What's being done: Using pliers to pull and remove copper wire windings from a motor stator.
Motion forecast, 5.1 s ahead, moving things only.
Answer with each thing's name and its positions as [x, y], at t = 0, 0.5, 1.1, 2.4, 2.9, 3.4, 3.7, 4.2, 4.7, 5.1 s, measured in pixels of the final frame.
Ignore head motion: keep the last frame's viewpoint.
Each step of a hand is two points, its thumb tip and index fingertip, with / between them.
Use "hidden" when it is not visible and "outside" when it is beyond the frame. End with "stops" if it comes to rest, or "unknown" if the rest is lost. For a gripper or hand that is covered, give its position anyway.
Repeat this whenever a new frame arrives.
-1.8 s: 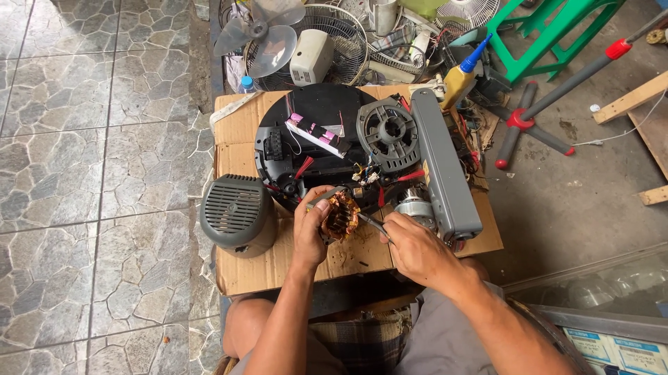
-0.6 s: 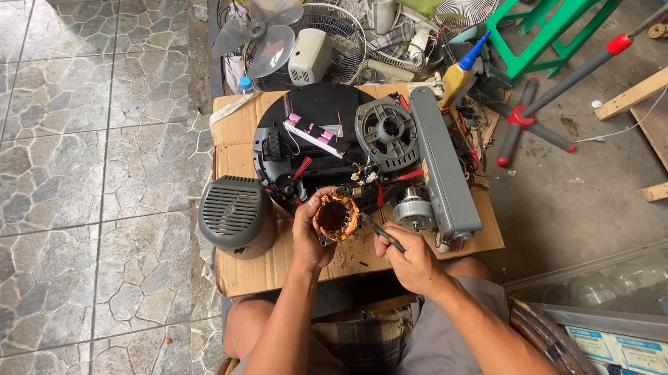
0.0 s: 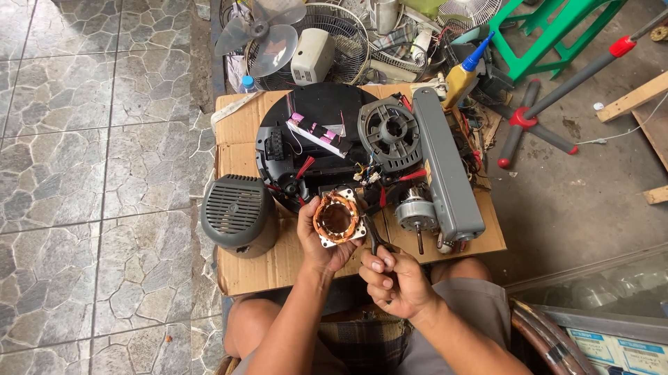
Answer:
motor stator with copper windings: [338, 218] [338, 219] [343, 220] [348, 221] [353, 219] [358, 220] [360, 219] [367, 220] [352, 214] [354, 217]
black-handled pliers: [376, 240] [370, 240] [389, 234] [385, 252] [386, 246] [397, 245] [398, 244] [400, 236] [396, 234] [394, 235]
left hand: [317, 199]/[353, 201] [319, 202]/[352, 199] [321, 204]/[345, 191] [330, 207]/[348, 196] [340, 208]/[350, 199] [353, 212]/[357, 202] [363, 219]/[362, 205] [379, 231]/[368, 207] [353, 213]/[351, 199] [350, 212]/[354, 199]
right hand: [378, 262]/[392, 266] [376, 253]/[383, 267] [388, 254]/[379, 258] [387, 270]/[377, 263] [392, 262]/[371, 253] [406, 261]/[391, 253] [405, 258]/[395, 260] [407, 243]/[416, 261] [404, 243]/[406, 257] [402, 246]/[400, 257]

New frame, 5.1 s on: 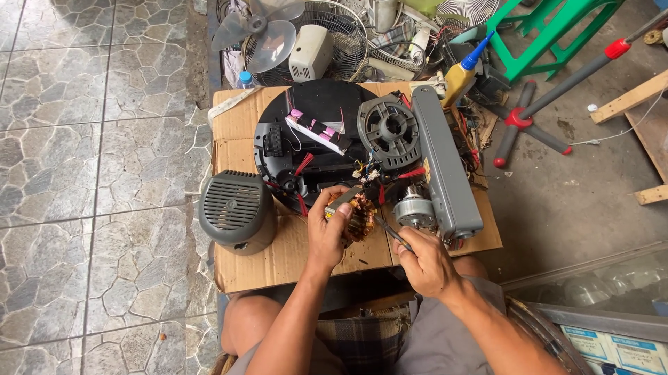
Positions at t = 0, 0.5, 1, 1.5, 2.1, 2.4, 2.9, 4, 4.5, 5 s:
black-handled pliers: [392, 233] [391, 239] [386, 241] [385, 239] [386, 232] [381, 233] [394, 221] [390, 212] [392, 216] [406, 232]
right hand: [401, 244]/[398, 255] [400, 258]/[381, 254] [399, 238]/[378, 251] [396, 235]/[380, 248] [391, 239]/[384, 255] [386, 247]/[391, 249] [400, 238]/[399, 229] [403, 227]/[401, 221] [407, 225]/[406, 226] [401, 243]/[391, 241]

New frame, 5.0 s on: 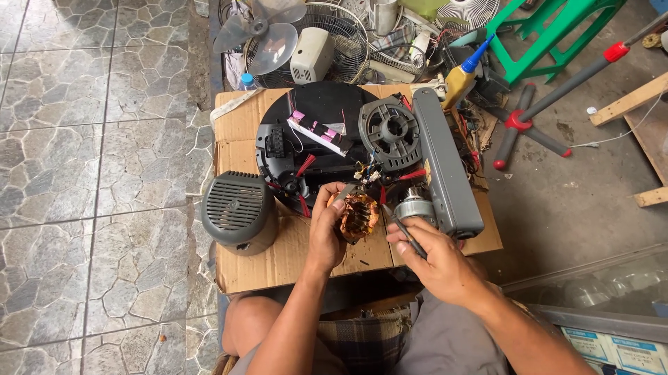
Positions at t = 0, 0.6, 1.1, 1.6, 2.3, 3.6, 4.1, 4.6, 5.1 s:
motor stator with copper windings: [356, 214] [356, 213] [355, 214] [350, 213] [355, 217] [337, 212] [334, 207] [342, 207] [344, 204]
black-handled pliers: [406, 233] [402, 255] [388, 243] [388, 247] [382, 246] [383, 252] [386, 248] [370, 263] [367, 252]
left hand: [343, 203]/[349, 189] [336, 198]/[347, 193] [340, 201]/[347, 195] [335, 203]/[342, 191] [344, 208]/[350, 198] [316, 189]/[340, 190] [313, 181]/[344, 189] [317, 186]/[345, 188] [319, 188]/[331, 188]
right hand: [401, 244]/[391, 242] [392, 257]/[413, 266] [388, 262]/[392, 237] [393, 244]/[377, 260] [385, 244]/[372, 257] [381, 251]/[369, 258] [390, 257]/[367, 250] [380, 272]/[361, 278] [378, 260]/[355, 263]

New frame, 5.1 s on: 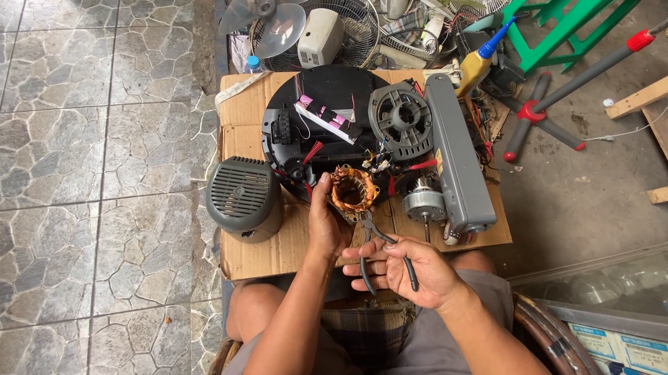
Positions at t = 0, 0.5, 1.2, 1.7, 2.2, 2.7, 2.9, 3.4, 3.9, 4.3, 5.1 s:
motor stator with copper windings: [353, 193] [353, 194] [353, 202] [360, 209] [360, 202] [356, 197] [354, 196] [353, 195] [364, 205] [355, 204] [351, 205]
black-handled pliers: [376, 243] [381, 243] [382, 248] [386, 254] [385, 255] [379, 250] [379, 248] [380, 238] [404, 235] stops
left hand: [328, 176]/[339, 176] [329, 183]/[339, 181] [331, 180]/[343, 179] [346, 181]/[358, 186] [341, 175]/[369, 185] [333, 176]/[357, 180] [329, 177]/[354, 177] [327, 176]/[343, 180] [347, 186]/[354, 183] [334, 191]/[344, 178] [323, 182]/[350, 178]
right hand: [386, 251]/[363, 254] [390, 247]/[389, 257] [387, 251]/[393, 263] [393, 257]/[403, 268] [390, 260]/[396, 275] [387, 254]/[373, 269] [387, 250]/[378, 266] [388, 246]/[387, 262] [410, 230]/[403, 245] [410, 244]/[407, 259] [404, 258]/[393, 254]

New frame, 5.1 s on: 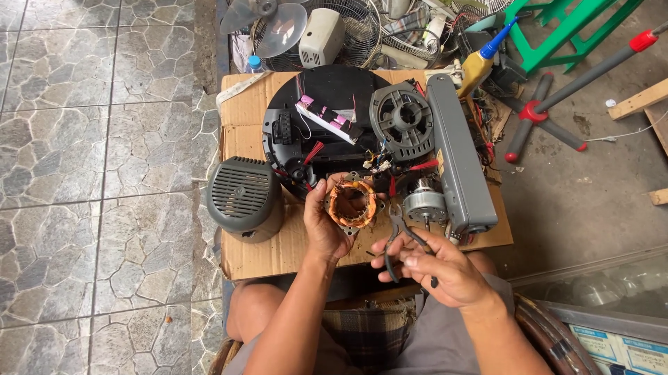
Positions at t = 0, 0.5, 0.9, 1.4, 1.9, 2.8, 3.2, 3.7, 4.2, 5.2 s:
motor stator with copper windings: [352, 205] [365, 204] [363, 203] [355, 192] [355, 192] [355, 194] [354, 191] [352, 193] [350, 195] [359, 188]
black-handled pliers: [403, 234] [374, 252] [369, 251] [385, 241] [382, 238] [374, 241] [374, 236] [375, 239] [376, 241] [407, 196]
left hand: [324, 182]/[351, 178] [338, 188]/[357, 181] [335, 188]/[356, 179] [325, 183]/[346, 174] [327, 180]/[349, 175] [327, 184]/[349, 179] [327, 185]/[341, 175] [327, 188]/[337, 176] [329, 191]/[336, 175] [335, 194]/[344, 170]
right hand: [405, 259]/[393, 255] [382, 266]/[362, 271] [382, 267]/[355, 270] [392, 256]/[364, 254] [388, 251]/[364, 250] [383, 252]/[362, 250] [383, 247]/[362, 244] [383, 246]/[361, 246] [378, 246]/[363, 255] [385, 221]/[392, 215]

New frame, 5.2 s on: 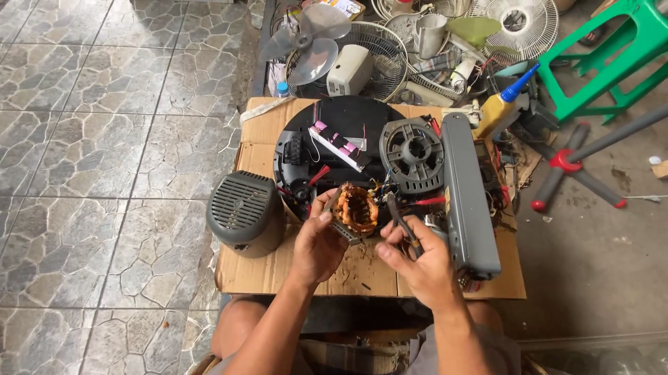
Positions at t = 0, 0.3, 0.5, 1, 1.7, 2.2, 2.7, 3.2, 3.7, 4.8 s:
motor stator with copper windings: [353, 211] [350, 213] [353, 215] [357, 222] [364, 222] [365, 225] [337, 210] [331, 214] stops
black-handled pliers: [402, 224] [399, 219] [404, 215] [401, 213] [405, 210] [399, 223] [394, 226] [375, 251] [361, 253] [348, 248]
left hand: [326, 216]/[339, 192] [359, 232]/[338, 192] [376, 245]/[341, 194] [375, 240]/[342, 200] [392, 256]/[331, 195] [346, 232]/[366, 215] [323, 208]/[338, 195] [314, 203]/[340, 198] [298, 206]/[322, 193] [300, 200]/[323, 188]
right hand: [376, 248]/[385, 243] [371, 245]/[386, 237] [379, 237]/[390, 234] [373, 235]/[393, 235] [393, 226]/[412, 229] [395, 227]/[409, 230] [397, 235]/[387, 244] [384, 257]/[362, 260] [369, 260]/[352, 268] [349, 261]/[353, 267]

